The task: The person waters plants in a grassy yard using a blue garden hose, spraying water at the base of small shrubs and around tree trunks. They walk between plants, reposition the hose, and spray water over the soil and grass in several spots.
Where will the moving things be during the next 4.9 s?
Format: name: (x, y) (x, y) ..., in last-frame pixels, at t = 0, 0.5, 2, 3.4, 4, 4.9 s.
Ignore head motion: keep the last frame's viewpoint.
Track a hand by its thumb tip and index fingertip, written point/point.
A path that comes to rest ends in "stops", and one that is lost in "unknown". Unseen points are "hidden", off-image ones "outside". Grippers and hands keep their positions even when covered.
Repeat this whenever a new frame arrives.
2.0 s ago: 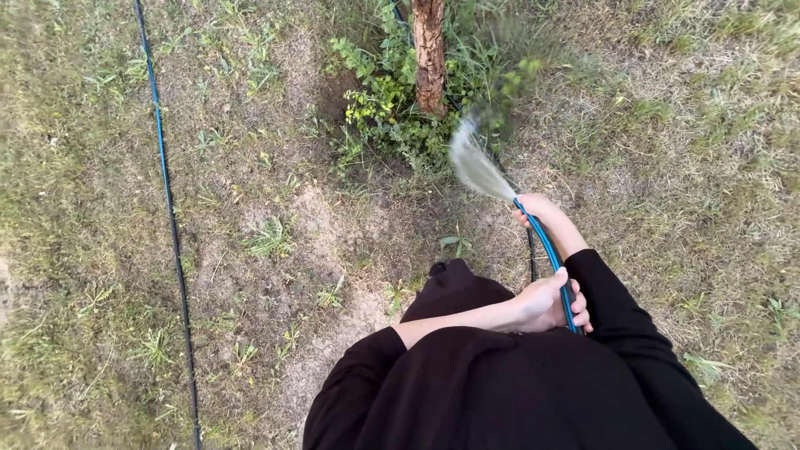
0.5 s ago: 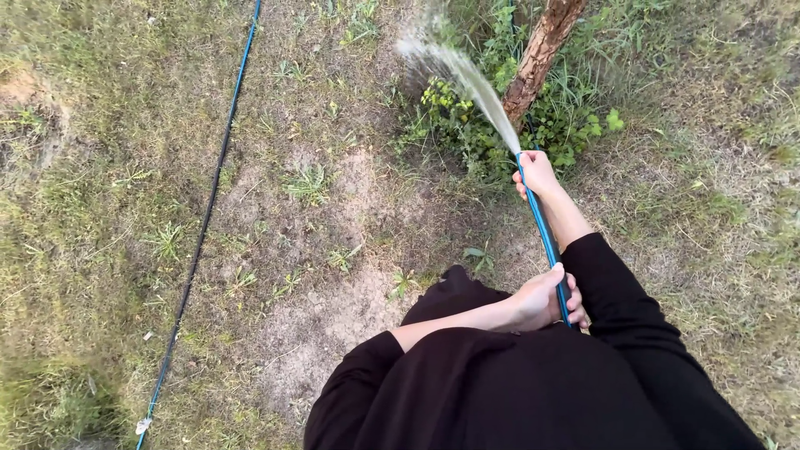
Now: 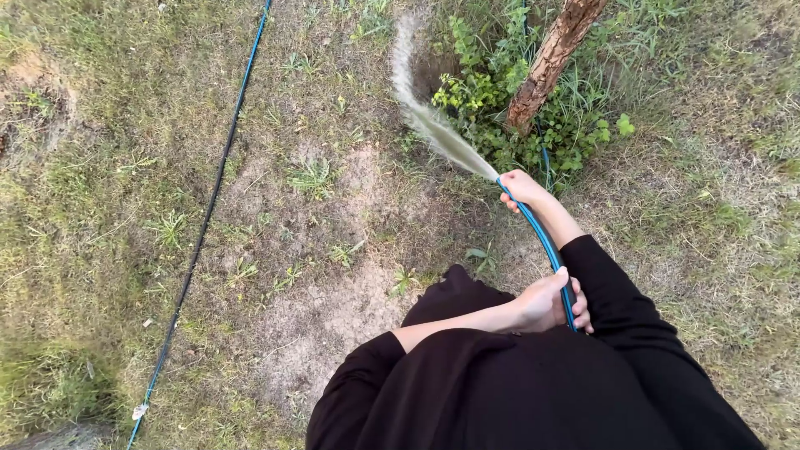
blue garden hose: (546, 241) (553, 232) (569, 262) (607, 280) (597, 273) (583, 263)
left hand: (567, 269)/(575, 291) (569, 270)/(577, 293) (587, 290)/(594, 314) (611, 306)/(614, 331) (611, 308)/(615, 333) (600, 301)/(604, 325)
right hand: (501, 180)/(498, 187) (537, 158)/(537, 159) (543, 206)/(538, 210) (625, 208)/(625, 211) (583, 210)/(575, 216) (567, 198)/(560, 201)

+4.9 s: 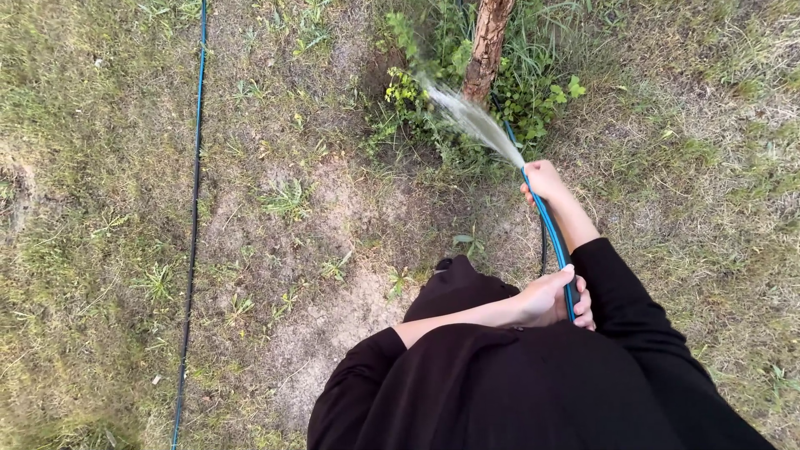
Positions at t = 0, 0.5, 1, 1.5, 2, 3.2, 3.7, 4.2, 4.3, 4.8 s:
blue garden hose: (551, 231) (544, 229) (540, 236) (563, 257) (577, 255) (564, 244) (547, 232) (532, 232) stops
left hand: (572, 265)/(579, 289) (568, 264)/(575, 289) (564, 265)/(573, 290) (574, 274)/(580, 295) (592, 281)/(597, 304) (581, 277)/(586, 299) (566, 265)/(572, 288) (552, 255)/(560, 279) stops
right hand: (526, 170)/(520, 174) (507, 172)/(504, 178) (501, 184)/(497, 189) (549, 213)/(546, 220) (567, 204)/(560, 208) (543, 187)/(536, 190) (522, 173)/(517, 180) (495, 184)/(494, 193) (487, 189)/(489, 199) (488, 193)/(489, 203)

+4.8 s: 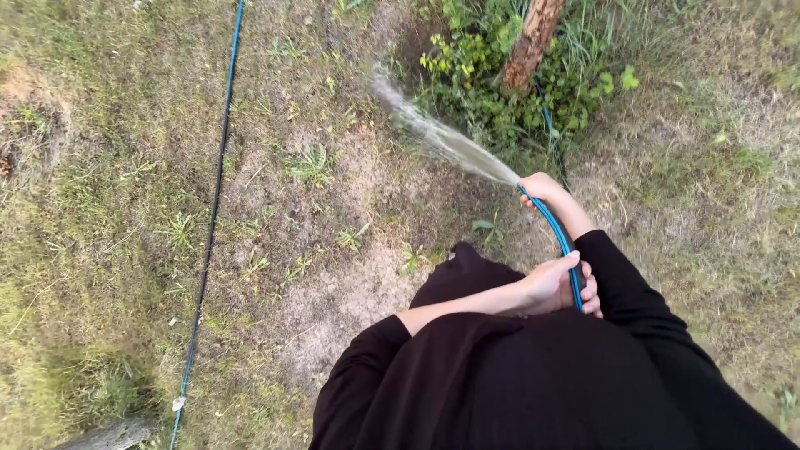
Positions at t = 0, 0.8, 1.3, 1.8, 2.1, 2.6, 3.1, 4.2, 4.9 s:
blue garden hose: (558, 229) (625, 290) (642, 279) (631, 268) (630, 249) (615, 242) (593, 238) (593, 249) (584, 236)
left hand: (579, 254)/(586, 277) (632, 315)/(632, 336) (635, 312)/(634, 336) (635, 306)/(632, 329) (632, 297)/(628, 324) (623, 292)/(623, 317) (605, 279)/(607, 302) (606, 284)/(607, 307) (604, 276)/(607, 299)
right hand: (520, 185)/(519, 195) (631, 251)/(625, 252) (680, 218)/(670, 219) (641, 205)/(632, 210) (639, 170)/(630, 174) (612, 163)/(604, 167) (589, 166)/(582, 170) (586, 192)/(580, 197) (565, 179)/(555, 183)

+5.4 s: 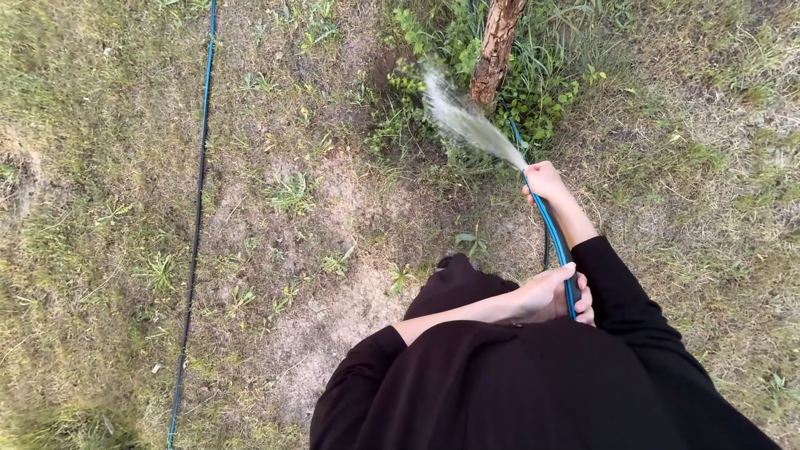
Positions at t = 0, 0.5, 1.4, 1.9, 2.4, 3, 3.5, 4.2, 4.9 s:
blue garden hose: (554, 231) (556, 237) (574, 252) (584, 252) (584, 256) (578, 254) (577, 253) (571, 245) (568, 239)
left hand: (574, 266)/(581, 287) (576, 270)/(581, 292) (586, 282)/(590, 304) (589, 288)/(591, 310) (593, 292)/(594, 314) (587, 289)/(590, 312) (588, 288)/(590, 310) (583, 282)/(587, 304) (579, 272)/(582, 292)
right hand: (527, 173)/(521, 179) (524, 182)/(518, 187) (565, 203)/(560, 209) (588, 189)/(584, 195) (586, 195)/(583, 203) (572, 199)/(567, 205) (570, 200)/(563, 202) (561, 181)/(554, 186) (559, 189)/(555, 193)

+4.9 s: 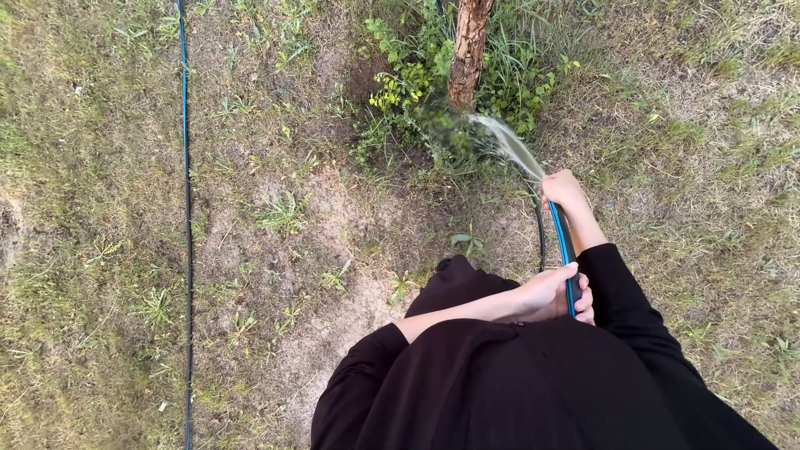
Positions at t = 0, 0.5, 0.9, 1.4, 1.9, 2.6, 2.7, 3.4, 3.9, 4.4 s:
blue garden hose: (561, 233) (551, 224) (543, 211) (564, 230) (569, 235) (554, 220) (553, 218) (558, 226) (585, 238) (607, 236)
left hand: (576, 265)/(582, 286) (569, 251)/(575, 271) (565, 244)/(572, 266) (578, 255)/(585, 276) (596, 268)/(602, 288) (586, 251)/(594, 273) (584, 249)/(591, 272) (586, 252)/(594, 271) (600, 267)/(606, 286) (611, 280)/(614, 301)
right hand: (547, 183)/(544, 188) (532, 177)/(530, 183) (516, 153)/(511, 159) (554, 190)/(549, 195) (538, 194)/(536, 201) (519, 172)/(512, 176) (515, 168)/(508, 173) (519, 189)/(518, 198) (574, 192)/(569, 199) (617, 162)/(622, 165)

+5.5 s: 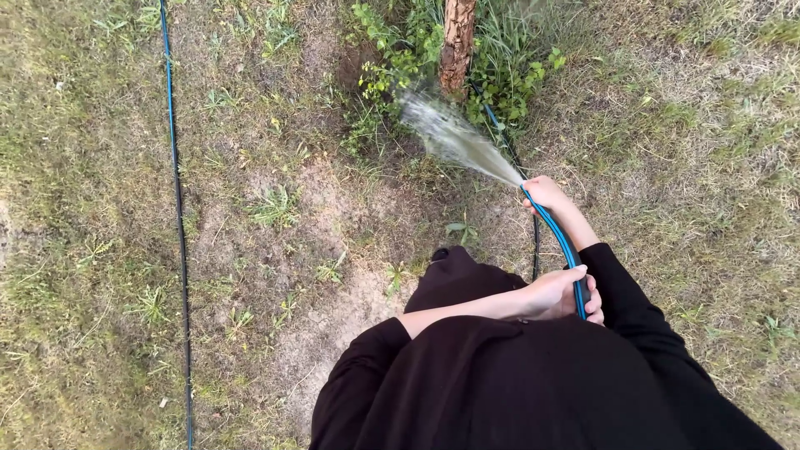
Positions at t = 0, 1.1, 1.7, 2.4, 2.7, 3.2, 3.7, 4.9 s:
blue garden hose: (559, 235) (543, 231) (554, 226) (555, 231) (550, 221) (626, 62) outside (548, 157)
left hand: (586, 267)/(590, 288) (562, 261)/(562, 282) (570, 263)/(570, 283) (573, 266)/(573, 286) (570, 258)/(570, 281) (634, 126)/(641, 164) outside (553, 153)/(567, 173)
right hand: (525, 185)/(521, 193) (506, 178)/(506, 188) (537, 173)/(534, 182) (531, 175)/(527, 187) (526, 167)/(523, 178) (597, 11)/outside outside (516, 122)/(513, 131)

